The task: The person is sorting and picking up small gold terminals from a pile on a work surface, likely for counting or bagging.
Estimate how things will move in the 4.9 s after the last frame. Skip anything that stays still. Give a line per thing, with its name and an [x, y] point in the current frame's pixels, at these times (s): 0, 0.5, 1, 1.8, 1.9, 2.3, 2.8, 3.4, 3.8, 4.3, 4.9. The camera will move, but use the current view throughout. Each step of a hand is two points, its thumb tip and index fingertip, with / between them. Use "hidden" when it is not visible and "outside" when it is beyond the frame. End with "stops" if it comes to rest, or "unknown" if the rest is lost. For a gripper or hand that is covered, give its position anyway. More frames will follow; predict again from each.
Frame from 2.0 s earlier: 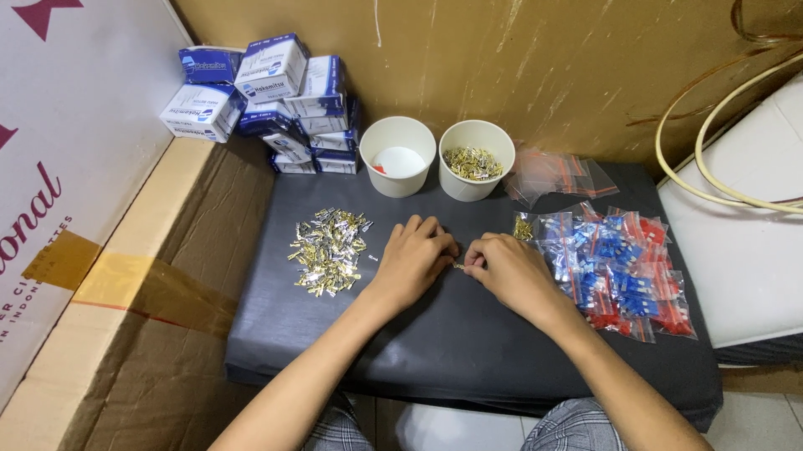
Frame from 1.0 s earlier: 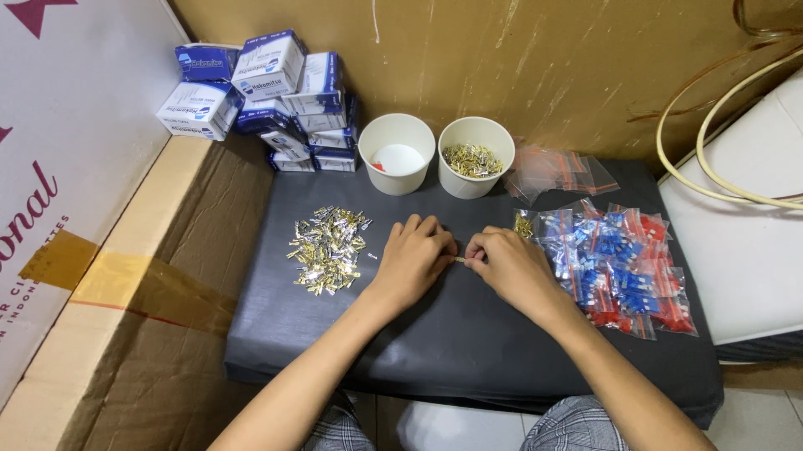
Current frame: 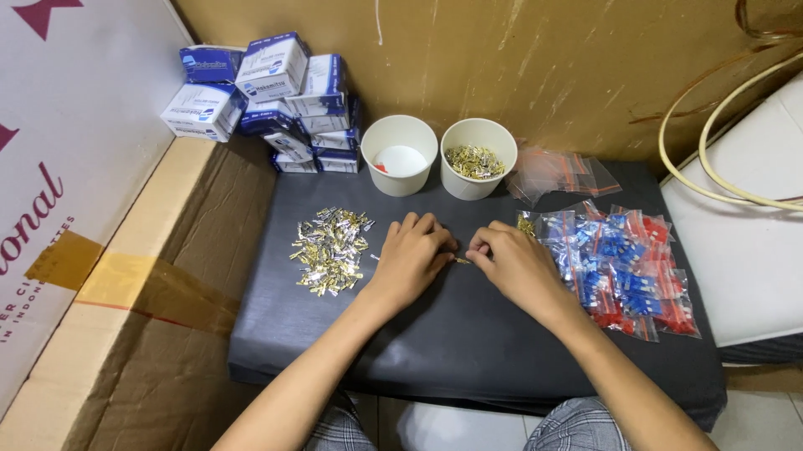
small gold terminal: hidden hidden hidden [357, 219] [354, 218] [354, 217] [364, 223] [364, 224] [361, 223] [360, 224] [381, 220]
left hand: [448, 255]/[447, 252] [357, 209]/[358, 215] [334, 231]/[332, 222] [349, 226]/[347, 223] [345, 222]/[343, 224] [344, 220]/[343, 224] [347, 235]/[349, 230] [348, 234]/[348, 230] [344, 234]/[341, 234] [345, 230]/[343, 234] [367, 222]/[363, 214]
right hand: [477, 258]/[476, 259] [408, 243]/[405, 238] [370, 224]/[367, 219] [365, 216]/[367, 220] [363, 217]/[365, 221] [364, 213]/[365, 219] [371, 226]/[375, 226] [369, 232]/[373, 232] [369, 231]/[372, 232] [368, 232]/[371, 232] [386, 225]/[389, 220]

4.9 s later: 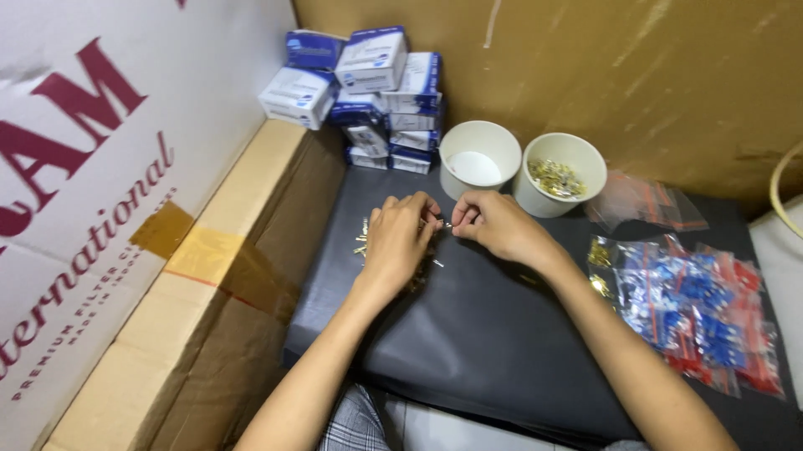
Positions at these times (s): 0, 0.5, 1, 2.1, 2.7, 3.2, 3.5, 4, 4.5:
small gold terminal: [448, 225] [537, 272] [533, 278] [537, 272] [536, 267] [537, 262] [534, 260] hidden hidden
left hand: [436, 226]/[433, 217] [519, 278]/[520, 272] [517, 280]/[517, 276] [512, 284]/[516, 271] [513, 279]/[516, 276] [519, 273]/[518, 269] [516, 281]/[521, 271] [444, 236]/[445, 226] [399, 249]/[396, 246]
right hand: [454, 232]/[455, 226] [552, 274]/[542, 269] [547, 279]/[545, 275] [549, 271]/[543, 269] [539, 275]/[537, 265] [548, 268]/[542, 258] [543, 264]/[536, 257] [512, 258]/[505, 251] [417, 248]/[414, 243]

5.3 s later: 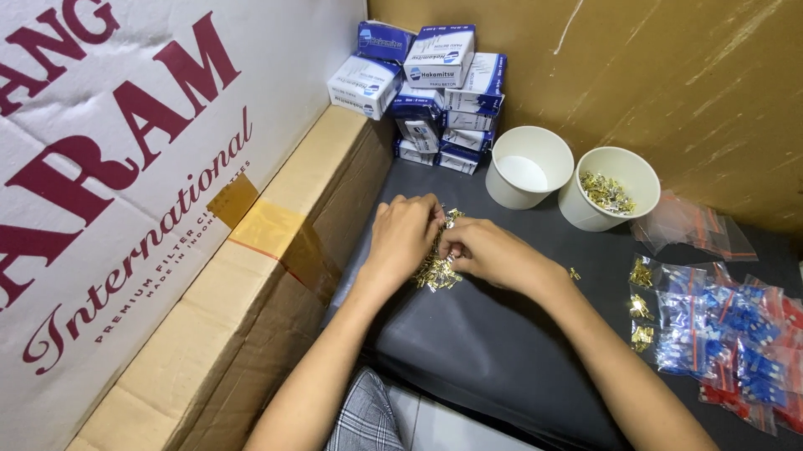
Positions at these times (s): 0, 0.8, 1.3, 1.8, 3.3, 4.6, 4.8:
small gold terminal: hidden [447, 263] [515, 254] [578, 277] [563, 277] hidden hidden
left hand: [437, 222]/[435, 224] [441, 223]/[439, 224] [498, 239]/[494, 236] [553, 268]/[550, 264] [548, 284]/[547, 271] [421, 262]/[421, 258] [423, 259]/[422, 252]
right hand: [452, 266]/[448, 258] [450, 269]/[455, 261] [525, 251]/[529, 250] [586, 285]/[586, 287] [571, 287]/[570, 282] [449, 273]/[445, 265] [463, 264]/[460, 258]

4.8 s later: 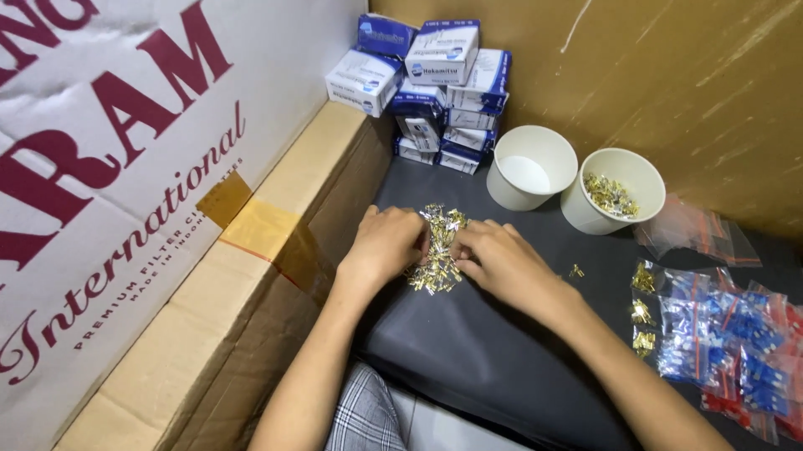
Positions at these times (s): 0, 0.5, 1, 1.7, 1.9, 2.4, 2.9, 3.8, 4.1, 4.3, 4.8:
small gold terminal: hidden hidden hidden hidden [447, 259] [482, 266] [560, 301] [578, 268] [578, 274] [574, 301] [571, 298]
left hand: [420, 260]/[419, 254] [425, 266]/[426, 267] [431, 263]/[440, 246] [437, 261]/[435, 248] [441, 260]/[441, 248] [480, 260]/[476, 258] [546, 289]/[544, 287] [552, 293]/[552, 274] [556, 283]/[557, 268] [559, 305]/[558, 290] [559, 300]/[556, 292]
right hand: [461, 267]/[458, 260] [462, 278]/[460, 268] [461, 277]/[459, 270] [449, 269]/[452, 264] [452, 265]/[454, 259] [494, 260]/[492, 256] [568, 300]/[572, 301] [583, 277]/[580, 265] [593, 287]/[587, 276] [585, 304]/[576, 294] [583, 283]/[585, 284]

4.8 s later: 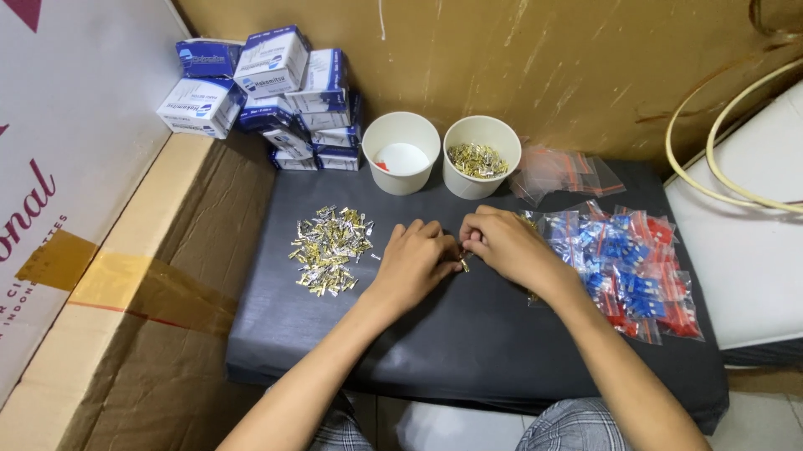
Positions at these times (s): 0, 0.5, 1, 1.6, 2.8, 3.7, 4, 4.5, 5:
small bunch of gold terminals: hidden hidden hidden hidden [356, 228] [466, 240] [469, 238] [464, 244] [454, 244]
left hand: [454, 268]/[450, 261] [318, 217]/[313, 212] [290, 261]/[281, 250] [291, 261]/[289, 251] [325, 229]/[337, 225] [449, 260]/[445, 253] [445, 248]/[443, 241] [453, 249]/[442, 237] [444, 245]/[439, 239]
right hand: [469, 247]/[471, 247] [368, 256]/[366, 254] [302, 245]/[299, 245] [313, 248]/[308, 246] [358, 220]/[363, 218] [478, 258]/[475, 256] [475, 242]/[473, 235] [476, 241]/[471, 238] [467, 255]/[463, 252]

